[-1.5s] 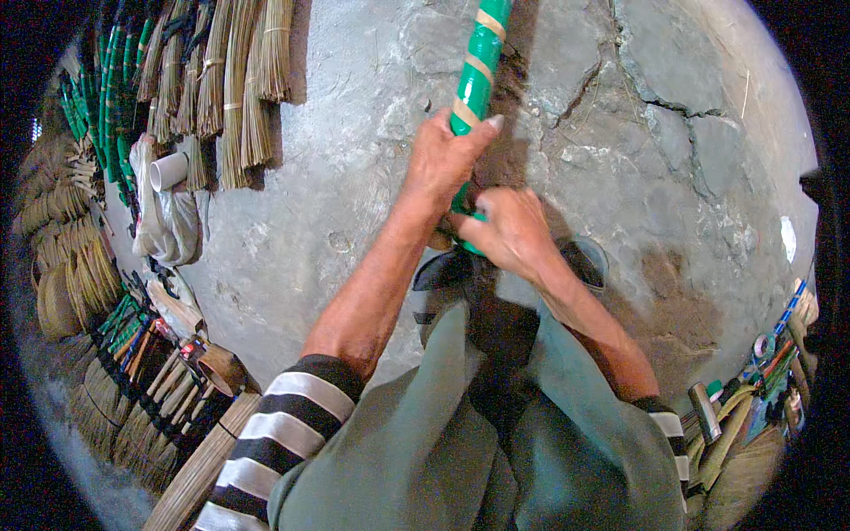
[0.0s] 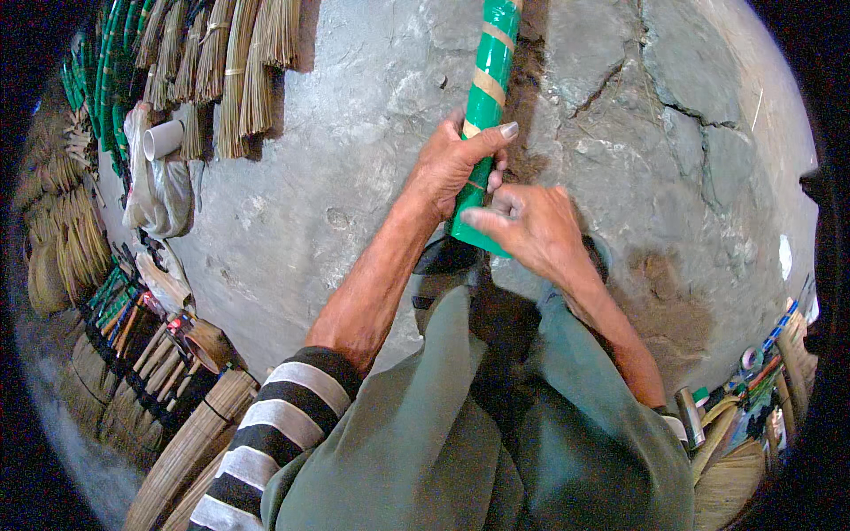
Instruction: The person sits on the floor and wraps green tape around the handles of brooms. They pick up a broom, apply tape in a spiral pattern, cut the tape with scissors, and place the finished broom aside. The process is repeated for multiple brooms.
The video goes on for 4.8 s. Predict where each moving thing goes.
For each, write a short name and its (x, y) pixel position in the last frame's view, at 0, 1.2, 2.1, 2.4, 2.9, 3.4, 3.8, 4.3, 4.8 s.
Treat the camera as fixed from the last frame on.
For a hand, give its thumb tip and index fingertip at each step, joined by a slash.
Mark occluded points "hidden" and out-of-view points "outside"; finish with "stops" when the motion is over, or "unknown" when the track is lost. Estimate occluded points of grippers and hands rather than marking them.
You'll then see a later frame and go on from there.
broom with green and tan striped handle: (494, 60) (522, 42) (568, 7) (574, 1) (552, 38) (589, 84) (583, 98) (602, 117) (614, 105)
roll of green tape: (495, 242) (512, 285) (562, 293) (542, 283) (539, 281) (596, 309) (590, 291) (606, 297) (621, 292)
large black scissors: hidden hidden hidden hidden (617, 348) (665, 406) (617, 393) (601, 389) (623, 402)
left hand: (512, 131)/(498, 141) (526, 173)/(518, 181) (575, 179)/(567, 175) (582, 202)/(557, 208) (553, 230)/(533, 233) (591, 245)/(577, 261) (585, 247)/(575, 255) (606, 251)/(589, 254) (611, 244)/(596, 255)
right hand: (475, 223)/(501, 225) (493, 271)/(514, 269) (615, 353)/(630, 348) (614, 338)/(627, 332) (605, 365)/(613, 348) (631, 392)/(620, 369) (601, 379)/(589, 359) (603, 401)/(578, 388) (618, 396)/(587, 386)

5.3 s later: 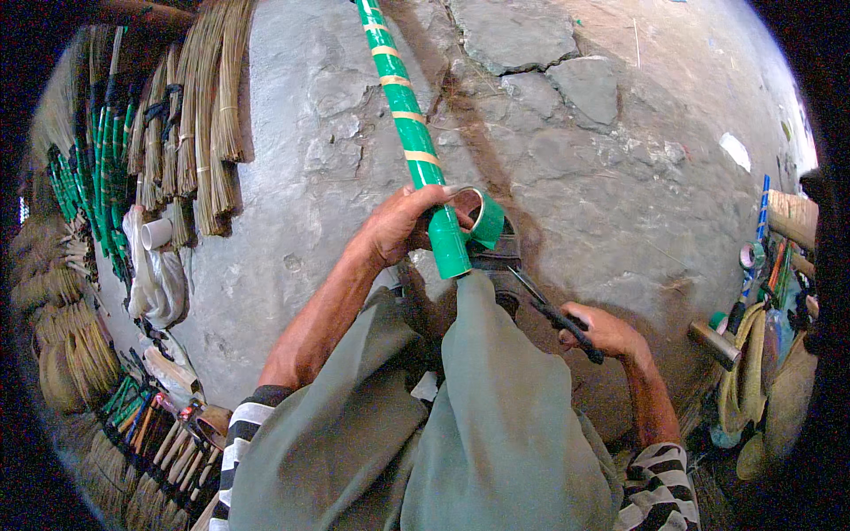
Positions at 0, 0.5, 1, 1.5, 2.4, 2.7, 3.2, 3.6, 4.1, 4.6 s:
broom with green and tan striped handle: (401, 100) (402, 101) (395, 89) (389, 51) hidden hidden hidden hidden (94, 469) (100, 453)
roll of green tape: (477, 216) (478, 217) (573, 247) (582, 250) hidden hidden hidden hidden hidden hidden
large black scissors: (551, 313) (589, 329) (589, 329) (589, 329) hidden hidden hidden hidden hidden hidden
left hand: (446, 188)/(458, 210) (443, 189)/(450, 207) (438, 131)/(445, 142) (457, 145)/(460, 159) unknown
right hand: (557, 337)/(559, 321) (495, 231)/(490, 230) (568, 257)/(582, 237) (483, 200)/(452, 226) unknown

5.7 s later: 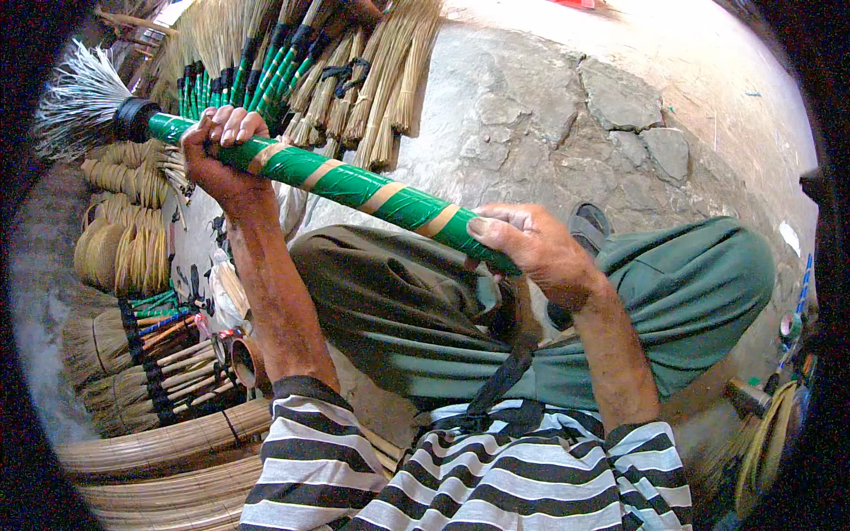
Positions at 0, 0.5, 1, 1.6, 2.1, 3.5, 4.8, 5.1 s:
broom with green and tan striped handle: (272, 159) (278, 139) (278, 145) (276, 156) (291, 160) (291, 168) (284, 179) (288, 183)
left hand: (197, 126)/(204, 132) (223, 97)/(229, 100) (223, 95)/(226, 115) (211, 111)/(215, 126) (241, 102)/(240, 116) (230, 110)/(227, 129) (217, 126)/(224, 128) (210, 124)/(215, 133)
right hand: (479, 250)/(461, 237) (453, 251)/(469, 210) (451, 250)/(458, 215) (458, 286)/(439, 257) (453, 269)/(457, 236) (469, 261)/(472, 228) (460, 291)/(458, 251) (463, 300)/(472, 269)

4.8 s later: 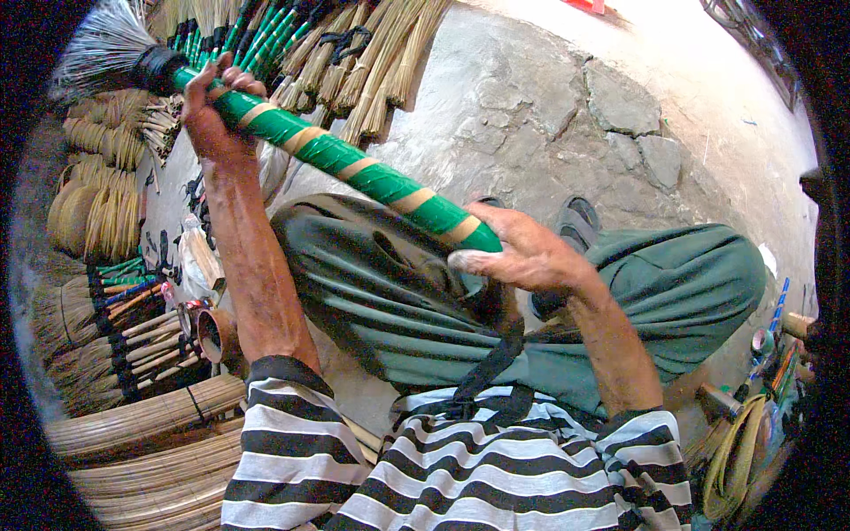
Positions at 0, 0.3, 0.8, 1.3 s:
broom with green and tan striped handle: (283, 130) (287, 134) (294, 130) (315, 106)
left hand: (213, 68)/(219, 72) (207, 65)/(210, 75) (175, 81)/(183, 100) (172, 100)/(179, 114)
right hand: (462, 270)/(460, 228) (462, 280)/(472, 248) (524, 211)/(513, 230) (646, 132)/(586, 115)

